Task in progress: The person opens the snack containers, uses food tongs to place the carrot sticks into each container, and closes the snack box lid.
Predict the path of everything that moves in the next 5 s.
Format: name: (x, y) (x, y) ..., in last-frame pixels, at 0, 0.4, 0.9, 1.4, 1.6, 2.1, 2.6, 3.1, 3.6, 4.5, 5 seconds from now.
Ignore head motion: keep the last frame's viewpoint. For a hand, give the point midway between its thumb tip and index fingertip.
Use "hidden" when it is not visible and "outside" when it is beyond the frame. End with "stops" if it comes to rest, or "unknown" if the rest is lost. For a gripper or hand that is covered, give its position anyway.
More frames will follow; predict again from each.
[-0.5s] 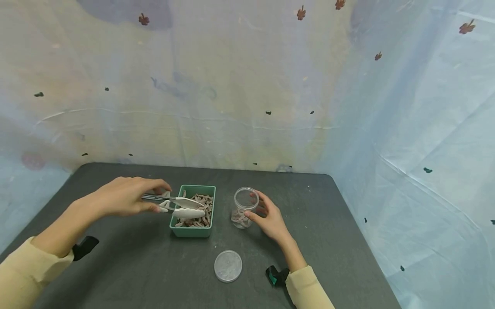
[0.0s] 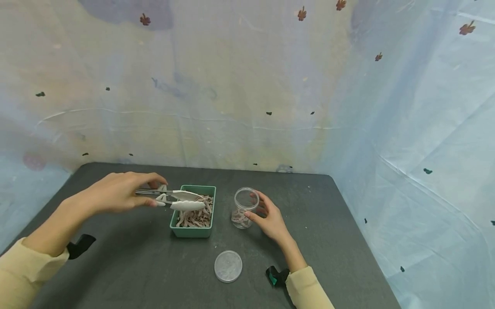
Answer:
white-tipped metal food tongs: (162, 197) (159, 191) (164, 187) (181, 181) (191, 178) (209, 181) (213, 182) (219, 180) (222, 183) (226, 182) (220, 176)
bunch of brown snack sticks: (194, 201) (194, 195) (200, 189) (218, 183) (229, 181) (245, 186) (246, 188) (248, 190) (249, 194) hidden hidden
left hand: (159, 196) (156, 191) (161, 185) (177, 179) (186, 177) (206, 180) (210, 180) (217, 180) (219, 182) (223, 181) (217, 174)

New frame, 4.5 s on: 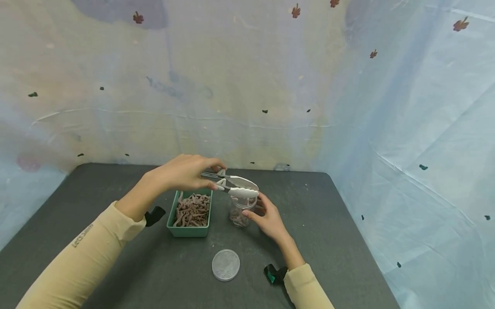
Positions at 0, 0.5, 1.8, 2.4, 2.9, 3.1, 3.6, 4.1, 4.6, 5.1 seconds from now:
white-tipped metal food tongs: (221, 181) (216, 175) (159, 196) (163, 199) (163, 202) (162, 202) (161, 206) (162, 204) (162, 198) (160, 189)
bunch of brown snack sticks: hidden hidden hidden hidden hidden hidden (187, 214) (188, 212) (190, 205) (193, 195)
left hand: (219, 180) (212, 173) (158, 195) (163, 198) (162, 202) (162, 204) (159, 206) (160, 204) (158, 198) (157, 190)

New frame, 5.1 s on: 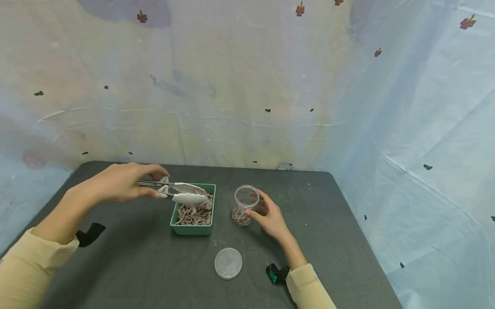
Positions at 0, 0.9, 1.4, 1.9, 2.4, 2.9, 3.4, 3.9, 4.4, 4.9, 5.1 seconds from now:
white-tipped metal food tongs: (164, 188) (166, 180) (184, 174) (204, 172) (215, 176) (217, 181) (217, 181) (216, 180) (205, 176) (183, 182) (175, 185)
bunch of brown snack sticks: (196, 194) (200, 184) (219, 179) (238, 179) (246, 184) (246, 192) (246, 199) hidden hidden hidden hidden
left hand: (161, 188) (162, 178) (180, 173) (200, 171) (212, 175) (214, 180) (215, 180) (213, 179) (203, 176) (180, 181) (172, 186)

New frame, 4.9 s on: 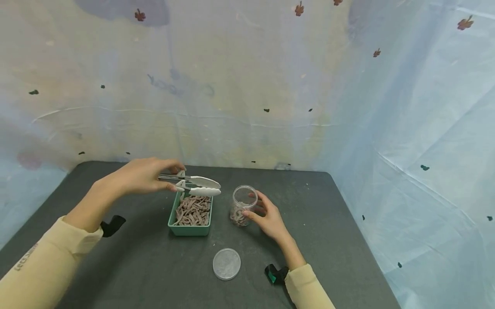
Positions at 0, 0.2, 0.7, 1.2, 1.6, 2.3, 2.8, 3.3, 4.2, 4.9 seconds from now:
white-tipped metal food tongs: (182, 182) (174, 186) (163, 195) (168, 196) (170, 198) (168, 200) (167, 199) (167, 197) (164, 190) (167, 184)
bunch of brown snack sticks: hidden hidden hidden hidden hidden (191, 209) (192, 206) (192, 203) (194, 194) (197, 187)
left hand: (178, 181) (171, 186) (162, 194) (168, 195) (168, 197) (166, 201) (166, 200) (165, 199) (162, 190) (164, 183)

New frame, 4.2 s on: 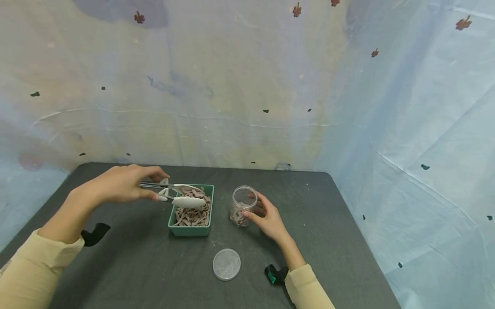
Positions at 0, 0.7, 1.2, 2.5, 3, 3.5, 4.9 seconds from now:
white-tipped metal food tongs: (164, 191) (166, 185) (182, 179) (215, 183) (216, 184) hidden (167, 190)
bunch of brown snack sticks: (193, 194) (197, 187) (213, 181) (243, 189) (244, 191) hidden hidden
left hand: (161, 190) (164, 183) (178, 178) (213, 181) (214, 183) unknown

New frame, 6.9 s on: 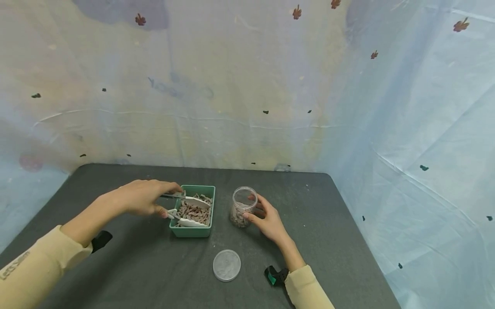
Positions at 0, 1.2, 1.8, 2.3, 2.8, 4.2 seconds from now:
white-tipped metal food tongs: (173, 204) (174, 202) (174, 202) (173, 202) (172, 202) (171, 185)
bunch of brown snack sticks: hidden hidden (196, 212) (197, 213) (197, 212) (203, 191)
left hand: (172, 205) (173, 204) (173, 204) (171, 204) (168, 203) (168, 184)

